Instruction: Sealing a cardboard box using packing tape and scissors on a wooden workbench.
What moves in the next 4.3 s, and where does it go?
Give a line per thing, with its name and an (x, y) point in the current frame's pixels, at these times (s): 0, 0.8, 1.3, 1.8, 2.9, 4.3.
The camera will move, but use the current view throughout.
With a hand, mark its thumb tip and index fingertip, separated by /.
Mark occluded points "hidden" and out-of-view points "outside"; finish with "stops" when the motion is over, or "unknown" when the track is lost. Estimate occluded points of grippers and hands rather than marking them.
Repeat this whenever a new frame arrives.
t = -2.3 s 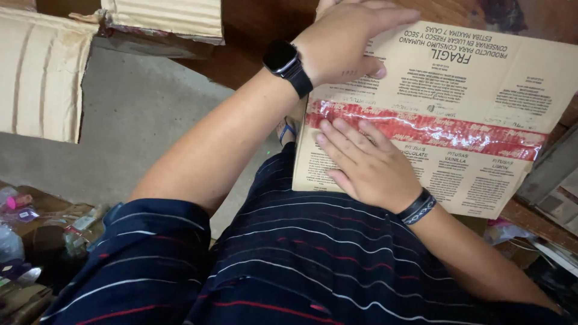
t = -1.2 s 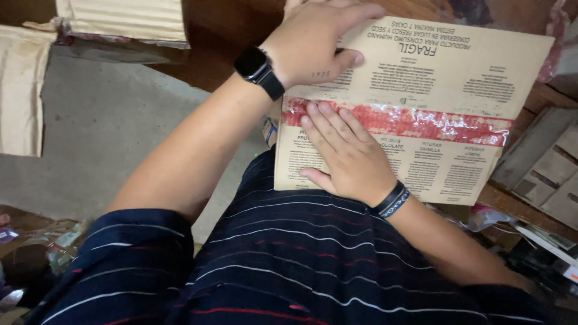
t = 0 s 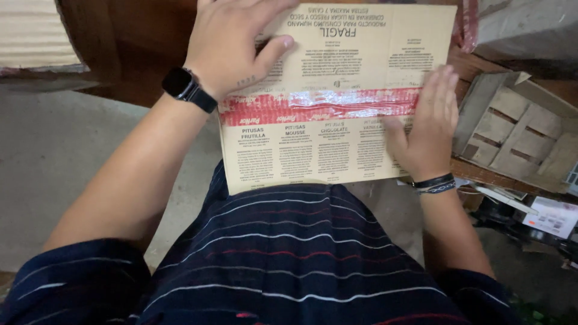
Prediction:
cardboard box with red tape stripe: (327, 104) (337, 104) (342, 98) (349, 102) (343, 102) (362, 100)
left hand: (289, 39)/(295, 0) (228, 16)/outside (349, 150)/(344, 92) (263, 125)/(211, 81) (264, 128)/(236, 110) (399, 158)/(398, 97)
right hand: (388, 113)/(437, 70) (458, 83)/(447, 100) (409, 92)/(470, 52) (414, 105)/(465, 68) (427, 119)/(440, 91) (447, 112)/(453, 85)

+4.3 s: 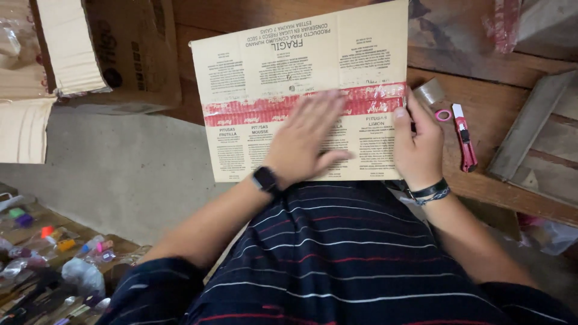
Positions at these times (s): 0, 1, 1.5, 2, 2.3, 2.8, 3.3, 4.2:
cardboard box with red tape stripe: (303, 104) (306, 105) (305, 105) (308, 103) (305, 103) (312, 103) (300, 107) (282, 110)
left hand: (354, 161)/(345, 99) (268, 114)/(273, 114) (322, 115)/(326, 113) (297, 112)/(295, 111) (382, 106)/(389, 103) (262, 102)/(227, 69) (204, 108)/(222, 126) (209, 153)/(206, 124)
right hand: (398, 110)/(405, 82) (398, 113)/(405, 88) (396, 112)/(404, 89) (394, 114)/(404, 90) (397, 109)/(400, 92) (399, 118)/(412, 87) (389, 118)/(393, 93) (388, 122)/(387, 114)

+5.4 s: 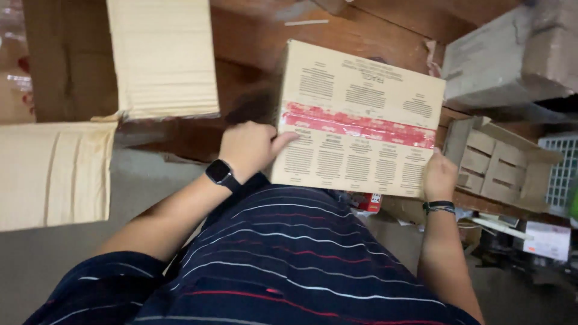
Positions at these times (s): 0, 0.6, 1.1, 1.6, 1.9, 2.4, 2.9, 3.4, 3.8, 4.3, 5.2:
cardboard box with red tape stripe: (359, 125) (358, 124) (359, 122) (343, 123) (335, 126) (343, 128) (354, 130) (354, 126) (352, 122) stops
left hand: (295, 139)/(270, 147) (346, 157)/(327, 105) (408, 189)/(387, 131) (409, 145)/(408, 140) (353, 124)/(354, 126) (381, 124)/(380, 131) (414, 144)/(414, 143) (417, 134)/(416, 131) (424, 129)/(424, 123) (408, 150)/(408, 147) (436, 152)/(448, 138)
right hand: (435, 152)/(427, 157) (434, 154)/(416, 163) (435, 150)/(422, 147) (417, 150)/(411, 157) (411, 152)/(412, 159) (422, 153)/(420, 162) (423, 154)/(429, 162) (425, 155)/(430, 162) (416, 152)/(416, 158) (420, 152)/(425, 166) (403, 158)/(395, 165)

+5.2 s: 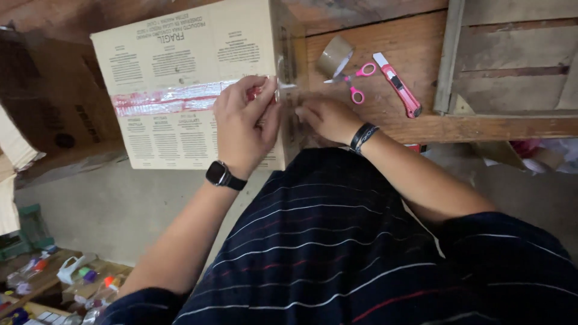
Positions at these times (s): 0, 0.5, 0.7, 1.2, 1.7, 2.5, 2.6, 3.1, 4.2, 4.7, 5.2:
cardboard box with red tape stripe: (199, 93) (192, 93) (194, 96) (187, 90) stops
roll of packing tape: (335, 57) (334, 52) (337, 52) (363, 16) (467, 21) (427, 56) (417, 52) (372, 53) (265, 184) (207, 222) (191, 233)
left hand: (281, 102)/(277, 79) (277, 82)/(273, 88) (277, 87)/(274, 92) (317, 124)/(313, 118) (332, 122)/(325, 47) (323, 144)/(325, 101) (316, 137)/(317, 104) (278, 126)/(280, 125) (229, 184)/(229, 190) (180, 219)/(185, 219) (156, 230)/(158, 228)
right hand: (299, 109)/(303, 118) (322, 68)/(331, 67) (336, 51)/(349, 62) (387, 16)/(397, 36) (524, 56)/(490, 60) (483, 104)/(453, 112) (470, 100)/(444, 106) (417, 79)/(393, 93) (275, 222)/(266, 174) (215, 258)/(203, 217) (193, 263)/(188, 227)

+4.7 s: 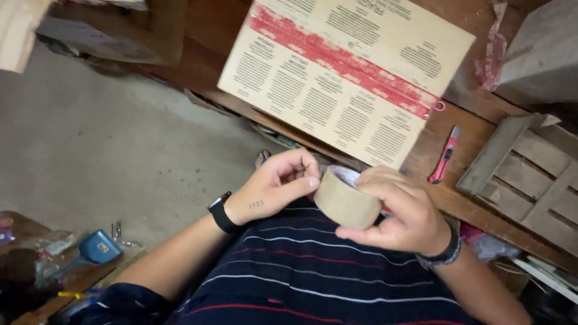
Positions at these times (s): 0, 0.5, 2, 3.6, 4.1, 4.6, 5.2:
roll of packing tape: (348, 198) (269, 198) (311, 197) hidden hidden (444, 157) (443, 143)
left hand: (318, 181)/(313, 183) (237, 176)/(238, 174) (266, 147)/(267, 154) (221, 37)/(225, 43) (232, 20)/(232, 25) (220, 28)/(220, 34) (220, 29)/(218, 34)
right hand: (337, 238)/(356, 192) (259, 231)/(279, 191) (287, 228)/(318, 188) unknown

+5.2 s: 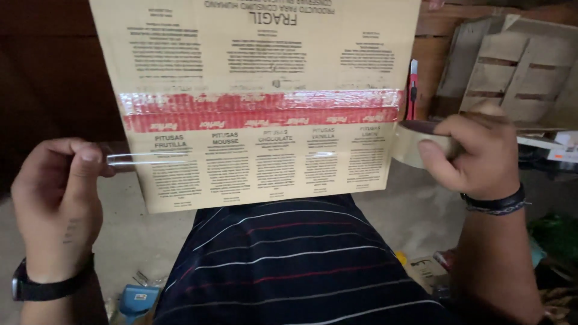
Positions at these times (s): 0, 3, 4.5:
roll of packing tape: (423, 144) (426, 139) (426, 131)
left hand: (89, 146)/(91, 151) (103, 138)/(100, 145) (93, 135)/(91, 141)
right hand: (423, 140)/(441, 143) (435, 136)/(443, 134) (425, 123)/(441, 133)

